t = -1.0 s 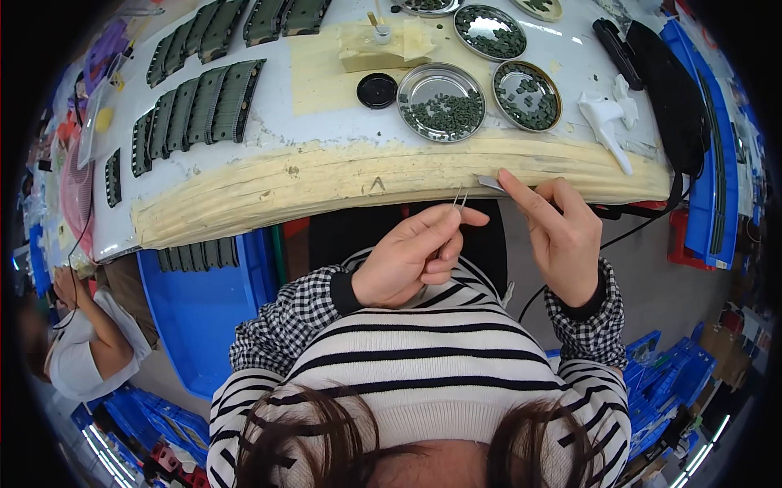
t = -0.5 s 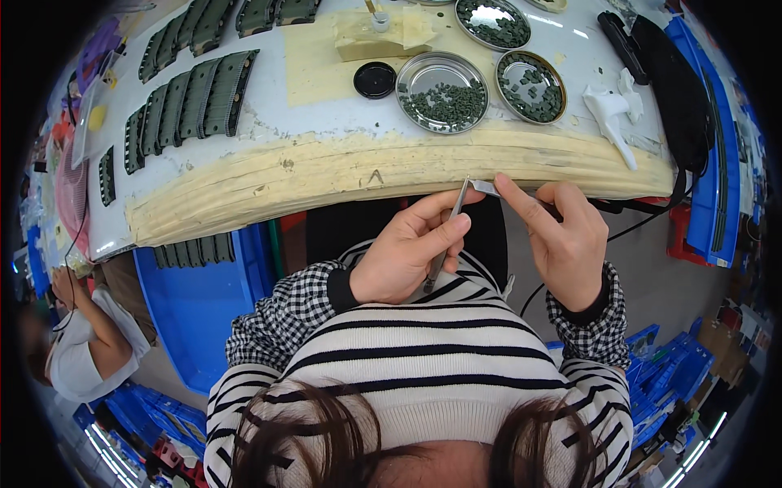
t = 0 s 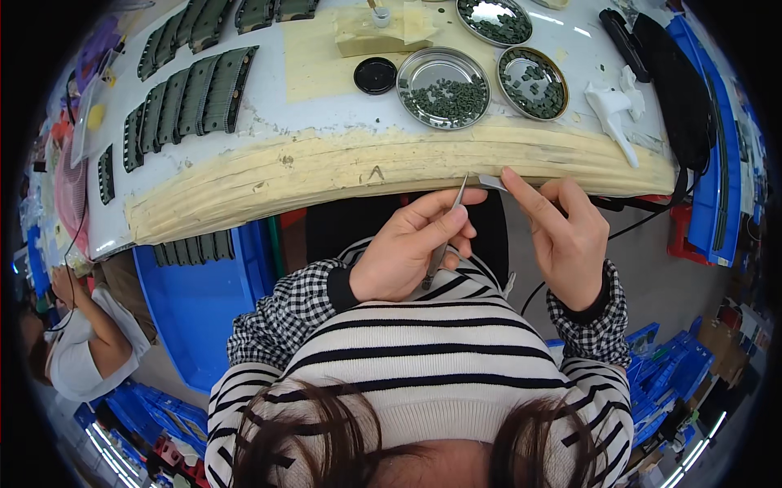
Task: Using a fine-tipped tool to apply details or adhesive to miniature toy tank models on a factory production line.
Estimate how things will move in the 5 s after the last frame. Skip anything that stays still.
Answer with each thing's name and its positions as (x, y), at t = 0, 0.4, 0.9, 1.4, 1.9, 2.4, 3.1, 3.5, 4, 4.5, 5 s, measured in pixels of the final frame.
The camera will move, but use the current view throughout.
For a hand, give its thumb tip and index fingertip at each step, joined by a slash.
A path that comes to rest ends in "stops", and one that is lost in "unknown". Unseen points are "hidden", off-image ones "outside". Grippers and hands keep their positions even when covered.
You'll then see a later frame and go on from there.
metal tweezers: (446, 232) (447, 229) (457, 204) (447, 211) (449, 228) (608, 104) (572, 93) (574, 103) (536, 90) (525, 89) (427, 77)
metal craft knife: (499, 185) (495, 184) (490, 186) (628, 105) (637, 137) stops
green toy tank hull: hidden hidden hidden hidden (179, 17) (179, 17) (179, 17) (191, 9) (204, 2) (208, 108) (317, 156)
row of green toy tank hulls: (188, 101) (188, 101) (188, 101) (188, 101) (188, 101) (165, 112) (124, 134) stops
left hand: (462, 210)/(480, 194) (457, 208)/(477, 198) (449, 196)/(476, 213) (440, 190)/(466, 214) (408, 137)/(451, 162) (250, 96)/(223, 58) (207, 23)/(178, 16) (230, 14)/outside (222, 11)/(202, 8) (189, 94)/(160, 66) (318, 125)/(339, 161)
right hand: (535, 213)/(510, 173) (534, 213)/(506, 170) (529, 211)/(501, 172) (632, 132)/(630, 99) (440, 227)/(435, 204) (689, 200)/(606, 73) (614, 101)/(543, 41) (539, 78)/(537, 51) (483, 80)/(477, 75) (474, 78)/(469, 77) (379, 86)/(357, 113)

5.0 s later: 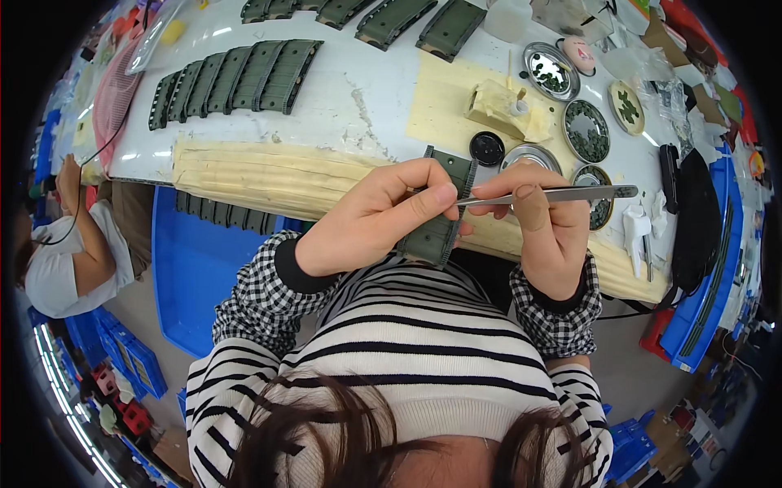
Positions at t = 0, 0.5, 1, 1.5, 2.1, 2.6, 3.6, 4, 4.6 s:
metal tweezers: (547, 196) (507, 281) (504, 286) (546, 260) (559, 181) (567, 187) (542, 239) (537, 247) (528, 262)
green toy tank hull: (436, 207) (432, 219) (432, 221) (434, 220) (408, 181) (397, 172) (410, 171) stops
left hand: (446, 182)/(445, 215) (433, 178)/(444, 205) (432, 184)/(446, 203) (434, 189)/(461, 184) (420, 182)/(424, 137) (399, 166)/(405, 129) (407, 158)/(419, 132) stops
right hand: (515, 187)/(482, 189) (465, 270)/(459, 228) (469, 265)/(458, 232) (496, 242)/(491, 216) (522, 155)/(514, 152) (536, 159)/(522, 153) (511, 218)/(487, 197) (499, 220)/(483, 201) (485, 233)/(480, 210)

